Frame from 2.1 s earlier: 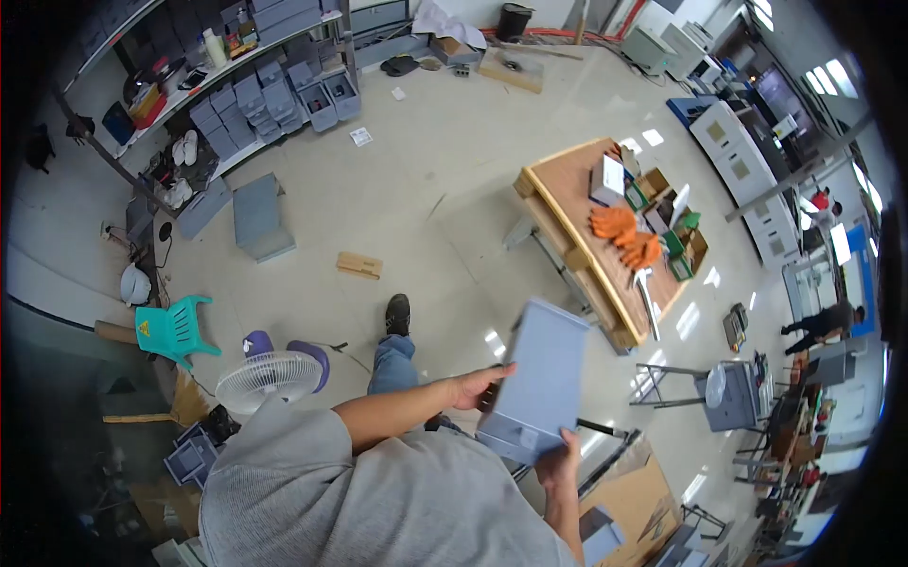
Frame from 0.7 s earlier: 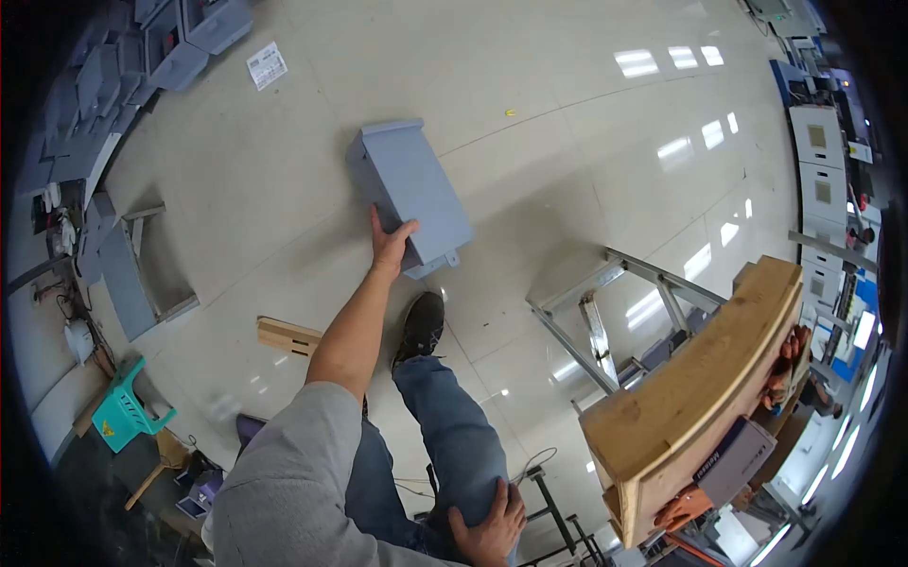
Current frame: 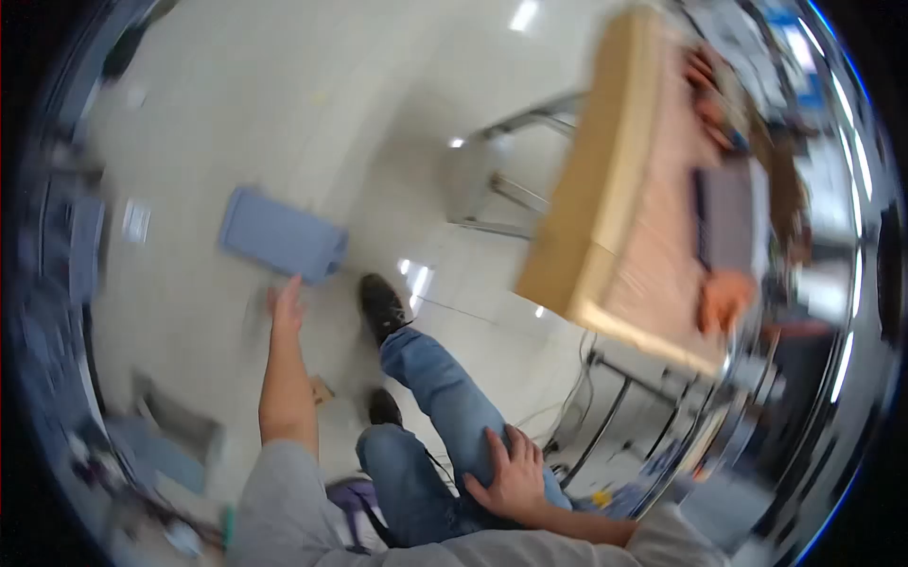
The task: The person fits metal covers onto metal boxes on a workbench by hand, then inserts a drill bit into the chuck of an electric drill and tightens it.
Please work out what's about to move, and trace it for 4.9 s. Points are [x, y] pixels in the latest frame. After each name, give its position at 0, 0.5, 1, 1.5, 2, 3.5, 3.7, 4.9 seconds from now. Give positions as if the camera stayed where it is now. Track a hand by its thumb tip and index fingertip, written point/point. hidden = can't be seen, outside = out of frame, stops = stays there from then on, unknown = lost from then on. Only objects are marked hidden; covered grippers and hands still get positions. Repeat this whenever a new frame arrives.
gray metal box with cover: [682, 514] [682, 514] [672, 508] [684, 515] [689, 513] [333, 425] [287, 345] [290, 293]
left hand: [296, 279]/[276, 286] [432, 489]/[404, 453] [571, 488]/[566, 466] [700, 499]/[701, 487] [700, 486]/[700, 472] [330, 425]/[313, 422] [283, 348]/[278, 345] [490, 467]/[448, 434]
right hand: [471, 477]/[495, 430] [542, 523]/[551, 501] [653, 534]/[641, 544] [654, 533]/[647, 531] [664, 536]/[659, 539] [516, 543]/[529, 506] [505, 509]/[517, 468] [584, 506]/[595, 482]

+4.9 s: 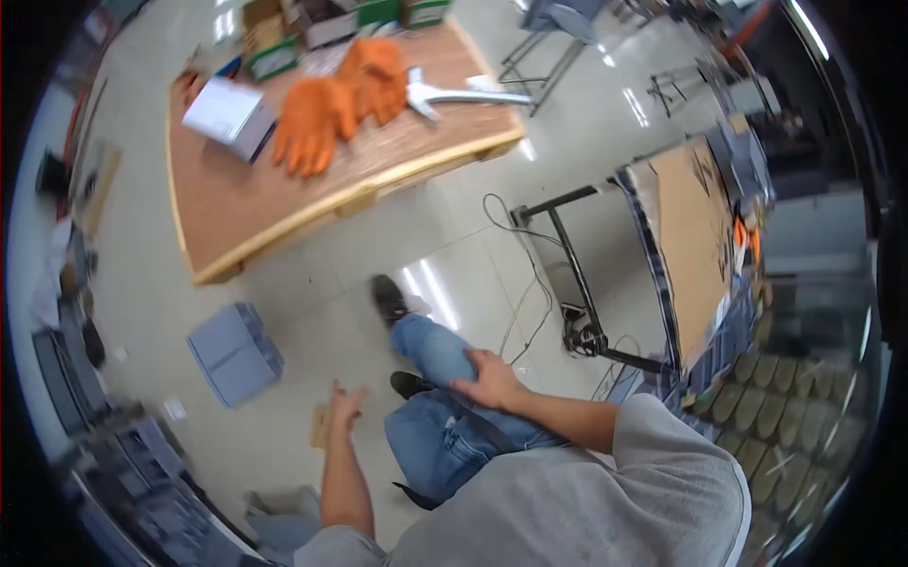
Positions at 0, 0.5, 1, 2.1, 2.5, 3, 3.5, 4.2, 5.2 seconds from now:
gray metal plate with rectangular slot: [437, 106] [437, 106] [437, 106] [438, 104] [458, 101] [476, 111] [440, 104] stops
left hand: [367, 389]/[333, 381] [524, 288]/[490, 274] [556, 146]/[537, 143] [452, 99]/[438, 108] [473, 94]/[461, 106] [490, 105]/[478, 115] [456, 98]/[443, 105] [475, 109]/[461, 103] [588, 137]/[563, 128]
right hand: [456, 381]/[469, 348] [652, 145]/[657, 139] [639, 132]/[643, 134] [635, 144]/[637, 142] [634, 142]/[637, 143] [632, 140]/[637, 141] [633, 142]/[636, 142] [634, 138]/[638, 138] [676, 170]/[673, 177]

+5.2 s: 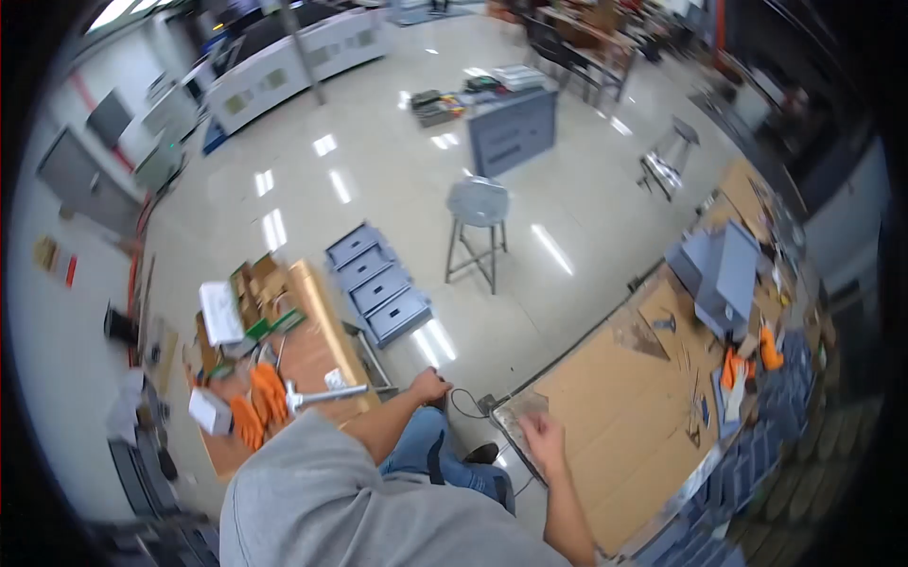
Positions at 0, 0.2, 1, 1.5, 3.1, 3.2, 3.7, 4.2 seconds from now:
left hand: [451, 385]/[433, 375] [448, 411]/[433, 399] [408, 448]/[400, 439] [431, 495]/[413, 487] outside outside [682, 550]/[676, 550] [740, 483]/[731, 481]
right hand: [523, 421]/[527, 423] [517, 519]/[521, 525] [504, 542]/[502, 542] outside unknown

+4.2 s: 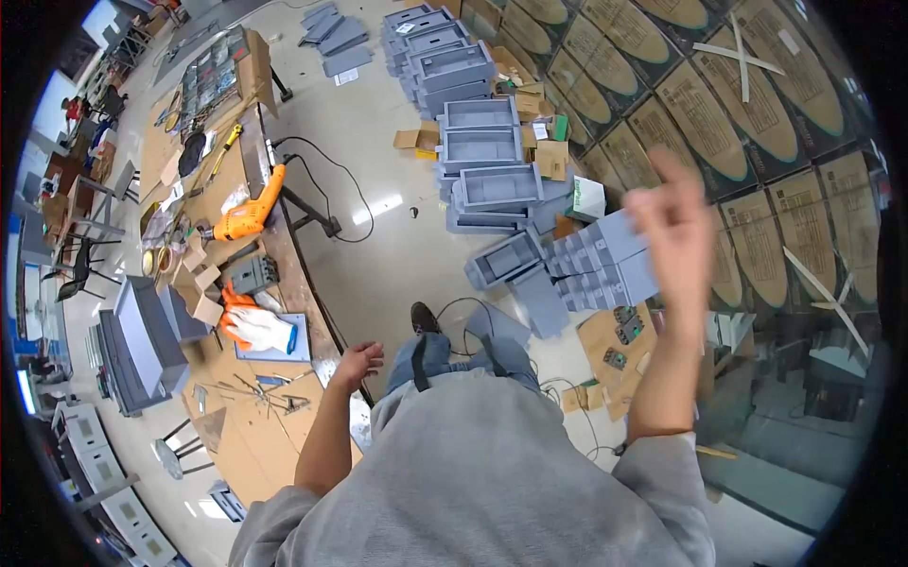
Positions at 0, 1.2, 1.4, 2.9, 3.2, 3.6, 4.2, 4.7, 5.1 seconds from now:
open gray metal box: [491, 217] [491, 217] [491, 217] [491, 217] [491, 217] [491, 217] [491, 217] [509, 207] [512, 197]
left hand: [380, 346]/[380, 346] [349, 263]/[346, 272] [351, 258]/[348, 266] [336, 268]/[346, 266] [334, 277]/[345, 274] [356, 296]/[363, 290] [375, 334]/[378, 345] [372, 319]/[373, 329] [380, 317]/[381, 313]
right hand: [639, 197]/[652, 159] [508, 207]/[512, 213] [517, 206]/[522, 212] [504, 188]/[506, 191] [500, 185]/[501, 189] [486, 214]/[491, 216] [446, 192]/[460, 193] [463, 196]/[472, 196] [488, 180]/[503, 181]

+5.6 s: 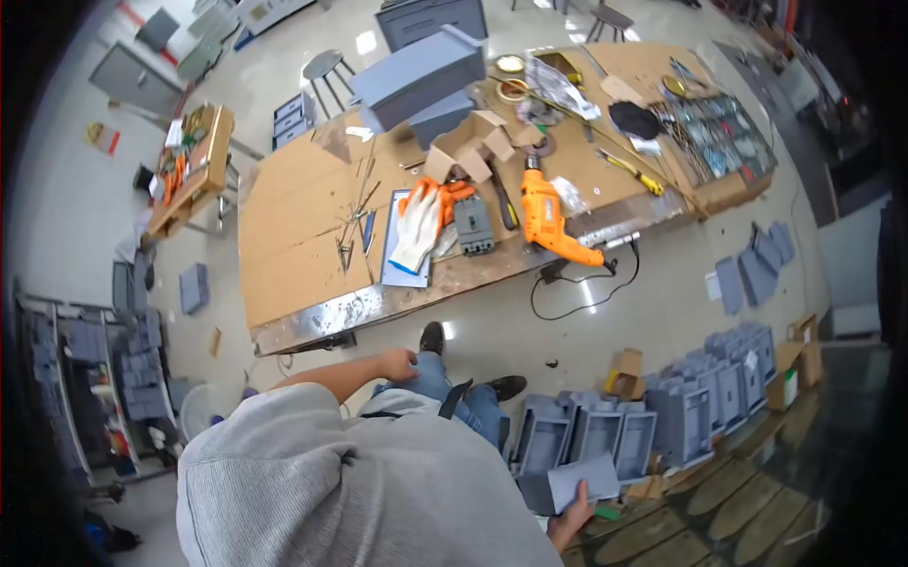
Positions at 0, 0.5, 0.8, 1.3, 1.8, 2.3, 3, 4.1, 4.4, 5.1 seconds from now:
open gray metal box: [570, 485] [408, 322] [255, 252] [260, 244] [271, 254] stops
orange electric drill: [543, 215] [543, 215] [543, 215] [543, 215] [543, 215] [541, 203] [532, 204] [221, 291] [223, 296] [214, 295]
left hand: [417, 376]/[413, 365] [347, 356]/[348, 354] [326, 366]/[329, 370] [330, 414]/[336, 416] [327, 413]/[332, 416] [313, 375]/[317, 381] [306, 365]/[307, 371] [207, 280]/[225, 266] [210, 286]/[228, 274] [209, 298]/[216, 272]
right hand: [584, 481]/[588, 480] [389, 377]/[409, 369] [246, 291]/[257, 282] [266, 285]/[268, 285] [321, 257]/[317, 243] [536, 228]/[560, 218] [511, 209]/[523, 212] [234, 275]/[255, 259] [350, 246]/[364, 239] [343, 240]/[349, 238]

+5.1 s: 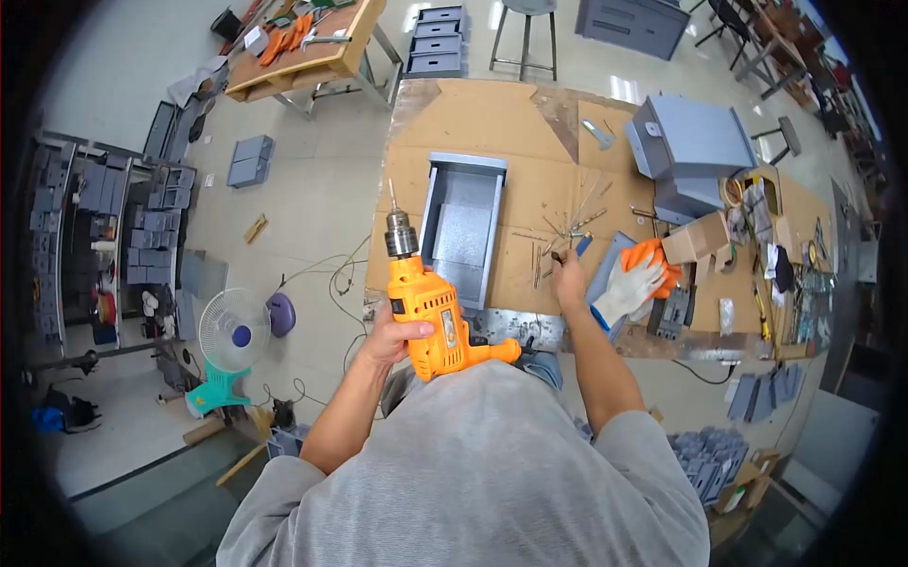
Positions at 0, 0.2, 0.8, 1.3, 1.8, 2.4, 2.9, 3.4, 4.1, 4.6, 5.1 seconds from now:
orange electric drill: [428, 315] [430, 312] [471, 329] [497, 337] [533, 348] [540, 363] [513, 340] [500, 325] [508, 325] [501, 320] [501, 307]
small metal chuck key: [555, 258] [529, 243] [526, 251] [556, 262] [598, 296] [597, 318] [562, 283] [549, 264] [553, 273] [540, 261] [545, 258]
left hand: [431, 329]/[433, 273] [441, 327]/[448, 270] [509, 352]/[508, 288] [530, 362]/[529, 296] [552, 375]/[547, 312] [552, 387]/[551, 323] [536, 364]/[526, 311] [529, 348]/[521, 296] [528, 351]/[522, 295] [524, 344]/[516, 294] [523, 342]/[513, 290]
right hand: [556, 261]/[560, 259] [537, 249]/[536, 247] [524, 238]/[528, 245] [561, 251]/[562, 258] [604, 264]/[596, 301] [598, 285]/[600, 312] [565, 265]/[561, 287] [556, 250]/[544, 275] [560, 260]/[551, 276] [548, 247]/[543, 259] [557, 246]/[547, 261]

